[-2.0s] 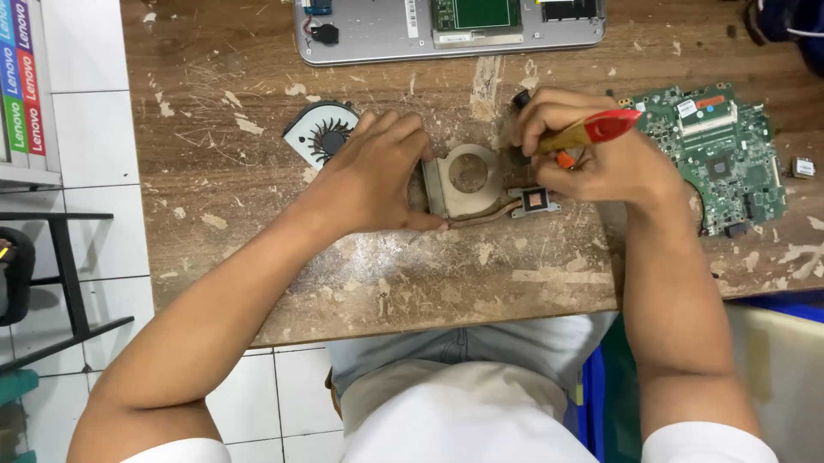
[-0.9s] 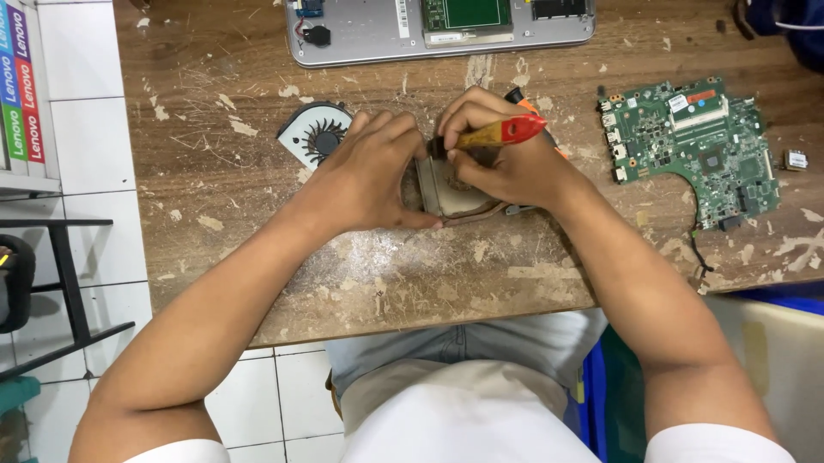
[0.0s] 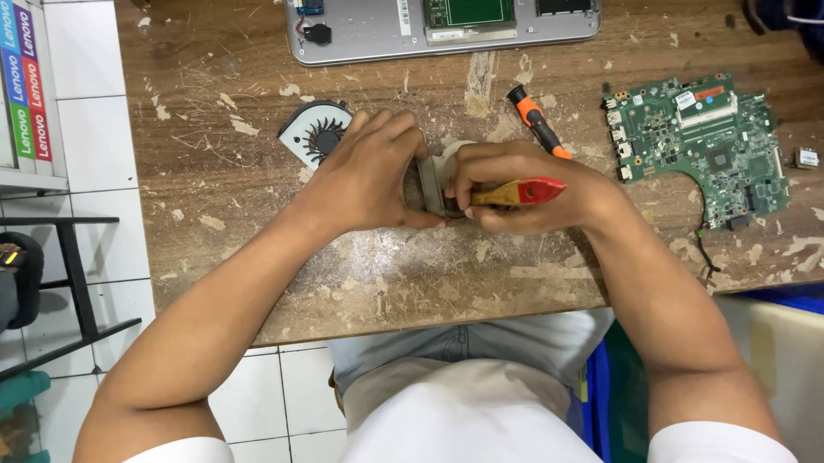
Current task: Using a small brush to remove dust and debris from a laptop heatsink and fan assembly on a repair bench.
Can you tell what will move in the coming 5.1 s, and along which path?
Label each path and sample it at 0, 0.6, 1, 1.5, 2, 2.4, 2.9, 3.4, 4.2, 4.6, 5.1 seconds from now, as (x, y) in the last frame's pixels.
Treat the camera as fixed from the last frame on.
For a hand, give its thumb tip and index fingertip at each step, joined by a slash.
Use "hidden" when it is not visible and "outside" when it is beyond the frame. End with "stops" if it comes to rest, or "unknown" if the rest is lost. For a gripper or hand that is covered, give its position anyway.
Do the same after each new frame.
small brush with red-tipped wooden handle: (510, 194) (513, 191) (510, 193) (530, 178) (512, 177) (526, 171) (504, 154) (494, 138) (503, 142) (525, 127) (506, 167)
right hand: (471, 216)/(460, 211) (471, 218)/(464, 213) (468, 214)/(465, 209) (475, 200)/(474, 194) (462, 200)/(463, 196) (473, 195)/(474, 192) (456, 180)/(459, 173) (454, 140)/(454, 137) (455, 167)/(455, 161) (477, 159)/(477, 148) (472, 190)/(469, 188)

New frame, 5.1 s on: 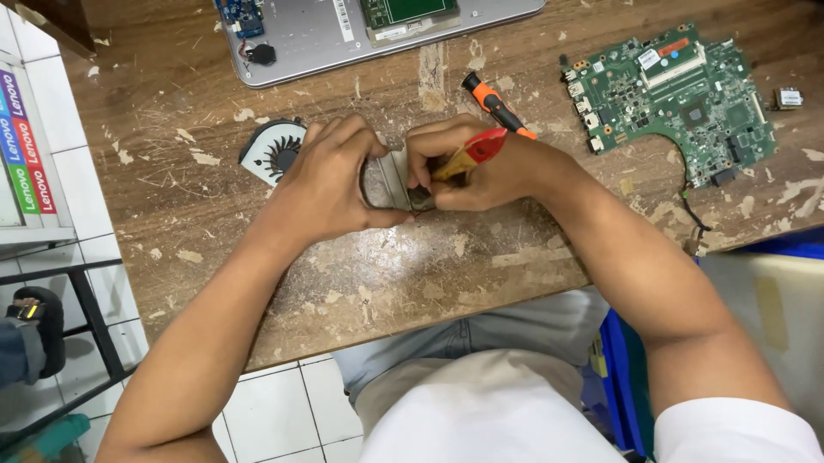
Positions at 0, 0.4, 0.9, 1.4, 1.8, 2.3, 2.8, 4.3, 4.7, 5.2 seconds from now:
small brush with red-tipped wooden handle: (462, 159) (506, 116) (463, 177) (501, 135) (505, 120) (514, 119) (492, 118) (452, 144) (454, 156) (465, 164)
right hand: (432, 188)/(428, 187) (475, 152)/(478, 144) (424, 198)/(424, 197) (474, 168)/(461, 165) (477, 156)/(471, 145) (477, 143)/(477, 135) (455, 144)/(458, 132) (404, 167)/(409, 164) (408, 188)/(408, 185) (421, 191)/(423, 191)

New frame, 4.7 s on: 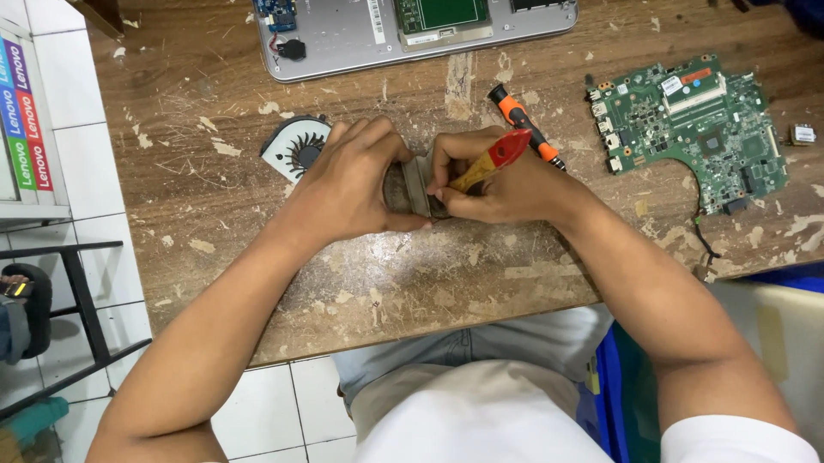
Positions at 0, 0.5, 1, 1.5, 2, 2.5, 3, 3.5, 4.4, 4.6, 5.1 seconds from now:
small brush with red-tipped wooden handle: (484, 166) (493, 175) (512, 160) (533, 123) (529, 118) (504, 124) (522, 115) (506, 132) (528, 149) (529, 150) (527, 142)
metal heatsink with copper pipe: (422, 185) (422, 185) (422, 185) (422, 185) (422, 185) (422, 185) (422, 185) (422, 185) (462, 198) stops
left hand: (418, 233)/(401, 170) (419, 234)/(401, 170) (418, 232)/(403, 172) (424, 238)/(404, 170) (425, 237)/(408, 168) (425, 237)/(411, 163) (425, 237)/(416, 160) (423, 236)/(413, 162) (432, 236)/(438, 165) stops
right hand: (434, 194)/(436, 191) (446, 198)/(449, 198) (482, 189)/(474, 185) (493, 148)/(499, 144) (482, 135)/(486, 127) (444, 143)/(453, 129) (458, 122)/(471, 110) (445, 147)/(452, 139) (456, 155)/(446, 149) (454, 159)/(445, 153) (457, 152)/(454, 151)

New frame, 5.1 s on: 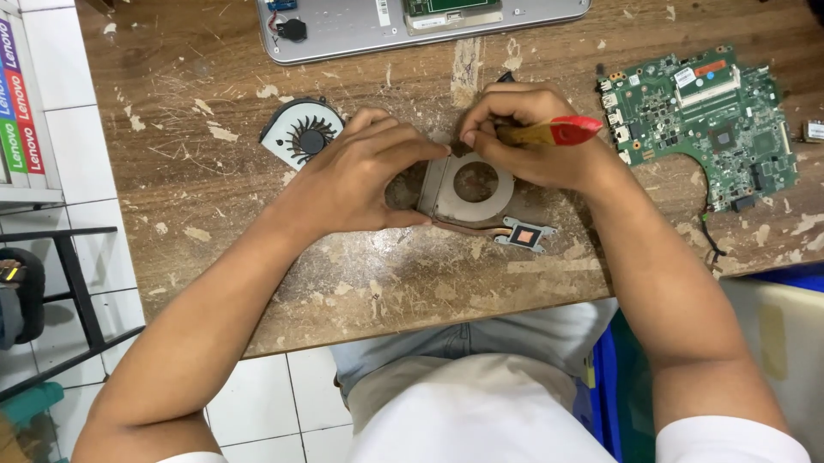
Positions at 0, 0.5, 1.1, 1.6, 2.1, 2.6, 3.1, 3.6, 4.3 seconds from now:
small brush with red-tipped wooden handle: (537, 134) (557, 121) (614, 71) (538, 120) (514, 123) (507, 119) (549, 102) (526, 104) (504, 123)
metal heatsink with copper pipe: (472, 194) (471, 193) (464, 177) (444, 176) stops
left hand: (432, 229)/(445, 156) (434, 236)/(443, 157) (431, 228)/(425, 141) (430, 219)/(417, 150) (428, 218)/(416, 151) (429, 219)/(412, 153) (427, 222)/(415, 146) (427, 220)/(411, 153) (428, 220)/(411, 153)
right hand: (464, 142)/(461, 142) (480, 114)/(480, 114) (536, 54)/(536, 70) (464, 134)/(474, 131) (446, 150)/(457, 130) (450, 137)/(457, 136) (482, 105)/(496, 111) (475, 118)/(486, 121) (447, 136)/(458, 135)

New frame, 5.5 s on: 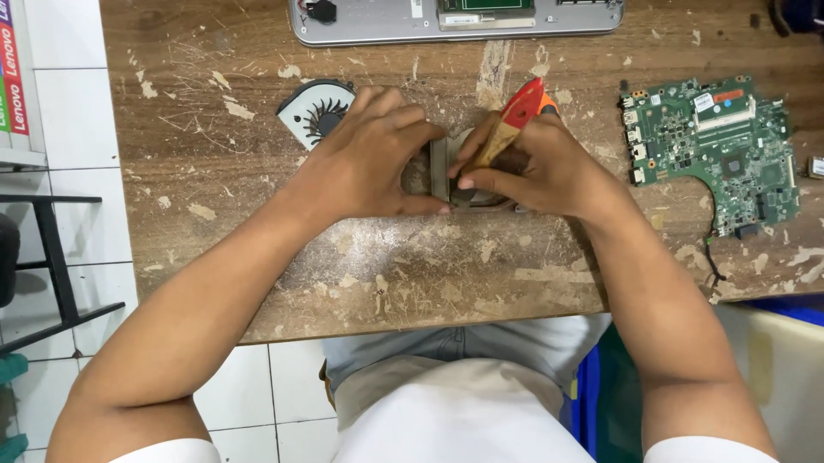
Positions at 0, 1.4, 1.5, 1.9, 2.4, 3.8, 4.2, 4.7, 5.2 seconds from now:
small brush with red-tipped wooden handle: (500, 138) (494, 130) (496, 124) (504, 91) (545, 85) (562, 75) (565, 88) (566, 89) (552, 121)
metal heatsink with copper pipe: (455, 172) (455, 172) (455, 172) (455, 172) (455, 172) (475, 167) stops
left hand: (441, 218)/(439, 142) (440, 218)/(439, 136) (440, 218)/(438, 140) (438, 219)/(443, 134) (439, 216)/(434, 143) (440, 223)/(419, 148) stops
right hand: (462, 185)/(459, 165) (454, 174)/(462, 161) (454, 164)/(461, 147) (453, 123)/(465, 109) (483, 100)/(498, 93) (511, 98)/(519, 97) (504, 119)/(519, 115) (516, 126)/(527, 115) (506, 165)/(513, 154)

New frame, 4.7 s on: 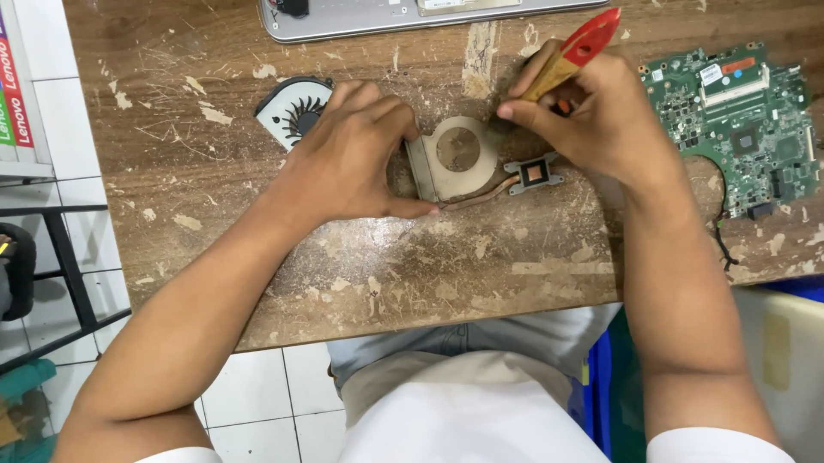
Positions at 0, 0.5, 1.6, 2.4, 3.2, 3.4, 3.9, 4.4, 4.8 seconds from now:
small brush with red-tipped wooden handle: (555, 72) (540, 109) (540, 72) (550, 85) (531, 101) (505, 118) (497, 126) (518, 89) (518, 119)
right hand: (504, 115)/(514, 103) (494, 157)/(500, 146) (494, 102)/(506, 91) (503, 134)/(511, 119) (485, 150)/(499, 138) (465, 165)/(474, 153) (457, 169)/(459, 154) (463, 114)/(474, 100) (464, 139)/(488, 141)

